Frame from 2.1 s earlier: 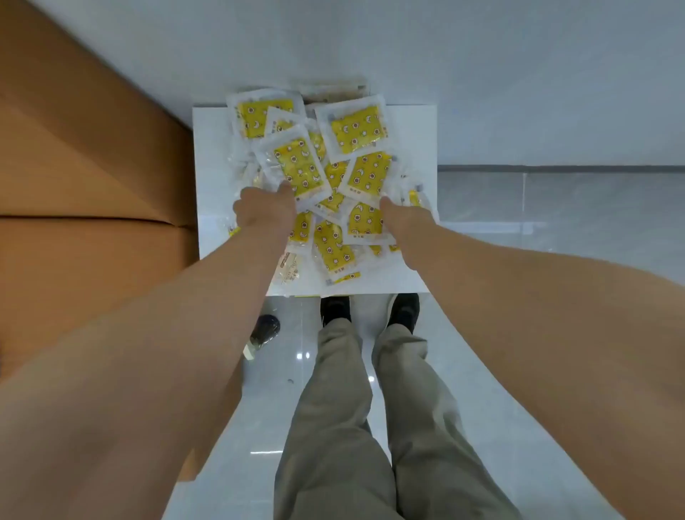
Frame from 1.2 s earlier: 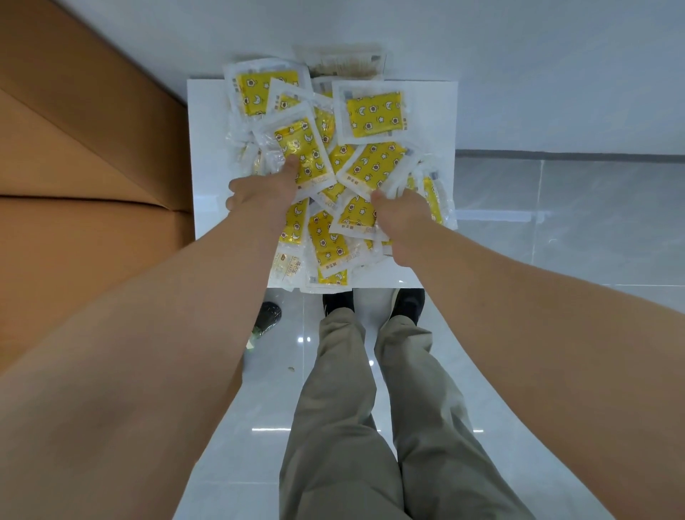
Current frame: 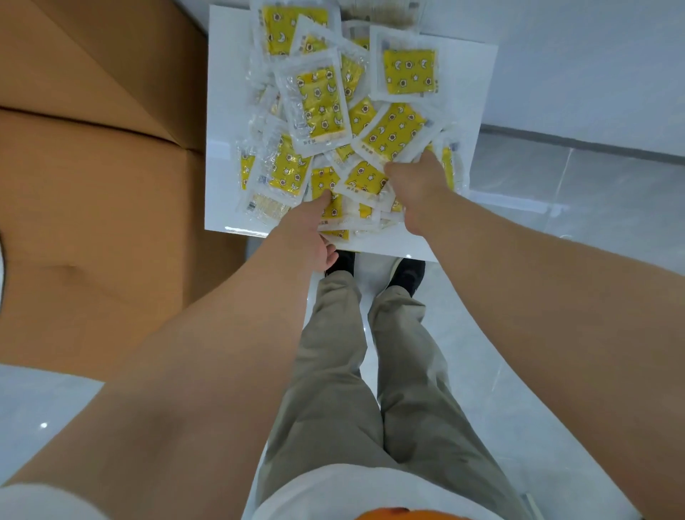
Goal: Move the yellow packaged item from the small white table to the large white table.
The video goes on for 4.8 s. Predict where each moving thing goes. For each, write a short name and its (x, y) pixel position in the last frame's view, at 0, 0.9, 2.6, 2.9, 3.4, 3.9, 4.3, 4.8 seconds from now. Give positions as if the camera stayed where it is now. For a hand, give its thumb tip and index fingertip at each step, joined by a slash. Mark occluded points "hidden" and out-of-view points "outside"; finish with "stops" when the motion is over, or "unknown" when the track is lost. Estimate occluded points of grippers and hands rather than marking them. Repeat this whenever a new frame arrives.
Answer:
bunch of yellow packets: (385, 148) (380, 147) (467, 121) outside outside outside outside outside
bunch of yellow packets: (326, 193) (315, 186) (216, 136) (446, 99) outside outside outside outside
left hand: (339, 187)/(330, 216) (326, 188)/(326, 201) (209, 118)/(194, 133) (398, 82)/(374, 67) outside outside outside outside
right hand: (388, 167)/(394, 159) (378, 167)/(391, 157) (455, 169)/(476, 132) outside outside outside outside outside

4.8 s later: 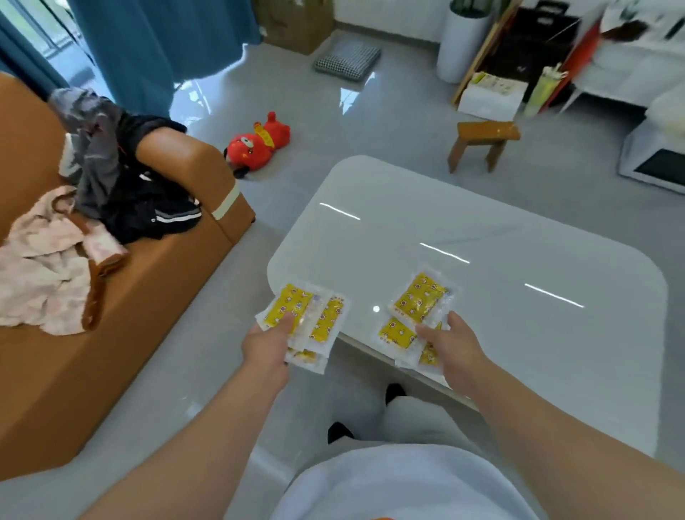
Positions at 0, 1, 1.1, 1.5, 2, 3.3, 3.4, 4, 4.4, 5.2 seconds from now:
bunch of yellow packets: (416, 316) (404, 221) (402, 222) (399, 226) (396, 230) (381, 219) (381, 219) hidden hidden hidden
bunch of yellow packets: (304, 321) (357, 202) (361, 199) (363, 205) (366, 209) (348, 209) (348, 209) hidden hidden hidden
left hand: (295, 314)/(290, 310) (353, 198)/(348, 200) (358, 196)/(353, 198) (360, 203)/(357, 204) (359, 209)/(346, 216) (177, 319)/(177, 318) (145, 380)/(143, 380) outside outside outside
right hand: (416, 328)/(423, 313) (403, 221)/(412, 220) (402, 221)/(412, 222) (400, 228)/(404, 226) (399, 232)/(415, 239) (230, 259)/(235, 265) (196, 304)/(203, 310) outside outside outside

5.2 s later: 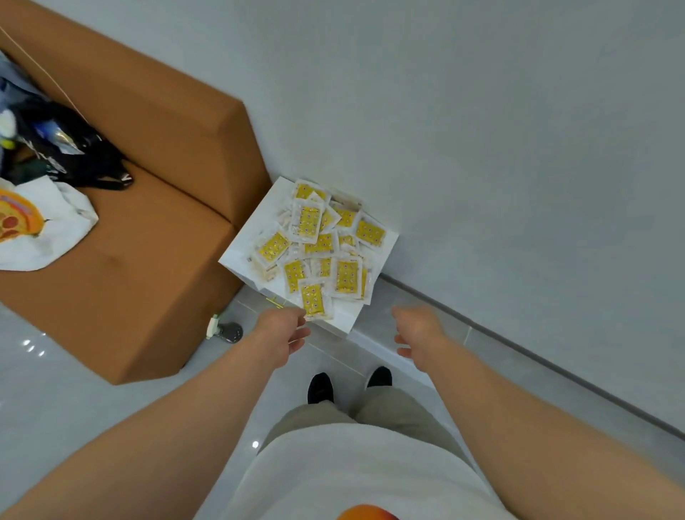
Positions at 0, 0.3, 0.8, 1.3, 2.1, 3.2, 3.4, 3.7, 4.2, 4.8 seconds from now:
stack of yellow packets: (310, 296) (310, 296) (312, 296) (311, 302) (298, 280) (297, 277) (292, 275) (284, 271) (272, 245) (272, 228)
stack of yellow packets: (349, 277) (349, 277) (349, 277) (348, 277) (351, 279) (348, 278) (349, 277) (354, 273) (358, 254) (369, 230)
left hand: (303, 311)/(304, 316) (306, 286)/(307, 284) (319, 285)/(303, 292) (323, 289)/(294, 297) (310, 263)/(288, 274) (310, 258)/(299, 260) (304, 255)/(294, 259) (296, 246)/(283, 254) (284, 224)/(273, 228) (288, 205)/(281, 206)
right hand: (394, 311)/(394, 319) (383, 276)/(387, 281) (353, 273)/(373, 267) (338, 273)/(371, 251) (339, 272)/(360, 269) (340, 273)/(348, 271) (343, 271)/(351, 270) (347, 265)/(354, 265) (350, 248)/(358, 245) (365, 224)/(370, 219)

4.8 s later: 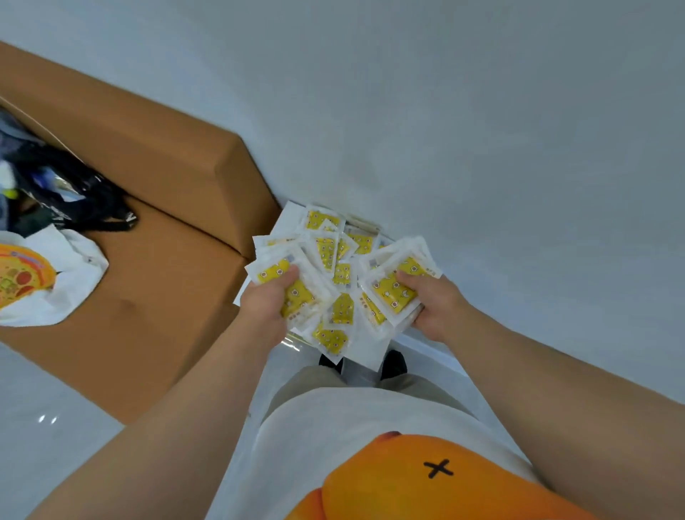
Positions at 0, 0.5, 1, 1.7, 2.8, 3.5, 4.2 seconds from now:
stack of yellow packets: (286, 282) (320, 265) (444, 426) outside outside outside outside
stack of yellow packets: (397, 284) (421, 332) outside outside outside outside outside
left hand: (302, 268)/(294, 266) (344, 255)/(340, 249) (458, 416)/(459, 396) outside outside outside outside
right hand: (392, 279)/(396, 268) (423, 321)/(431, 313) outside outside outside outside outside

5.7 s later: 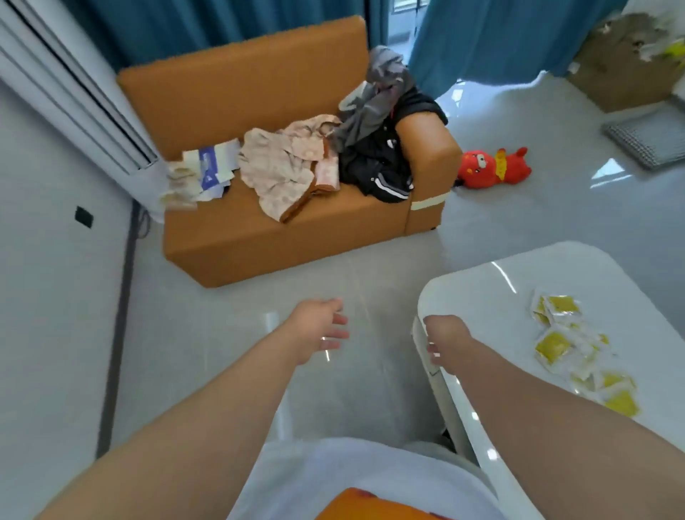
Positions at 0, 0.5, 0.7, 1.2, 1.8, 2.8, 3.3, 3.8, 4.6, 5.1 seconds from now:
left hand: (340, 301)/(343, 312) outside/(27, 517) outside outside outside outside outside outside outside outside
right hand: (428, 323)/(429, 326) (100, 414)/(127, 415) outside/(35, 498) outside outside outside unknown

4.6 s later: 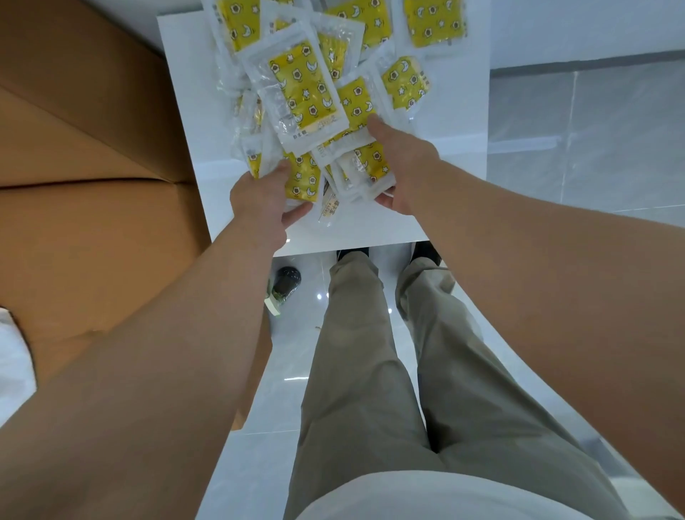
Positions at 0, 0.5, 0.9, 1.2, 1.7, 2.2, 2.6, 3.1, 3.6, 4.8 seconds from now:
bunch of yellow packets with one label side up: (295, 158) (299, 131) (286, 141) (263, 150) outside hidden hidden outside outside outside
bunch of yellow packets: (360, 139) (359, 135) (368, 133) (414, 143) outside hidden outside outside outside outside
left hand: (294, 159)/(284, 168) (310, 120)/(290, 144) (287, 129)/(257, 160) (257, 123)/(233, 164) outside unknown
right hand: (360, 116)/(383, 146) (361, 126)/(383, 148) (383, 147)/(395, 150) (448, 163)/(462, 157) outside unknown

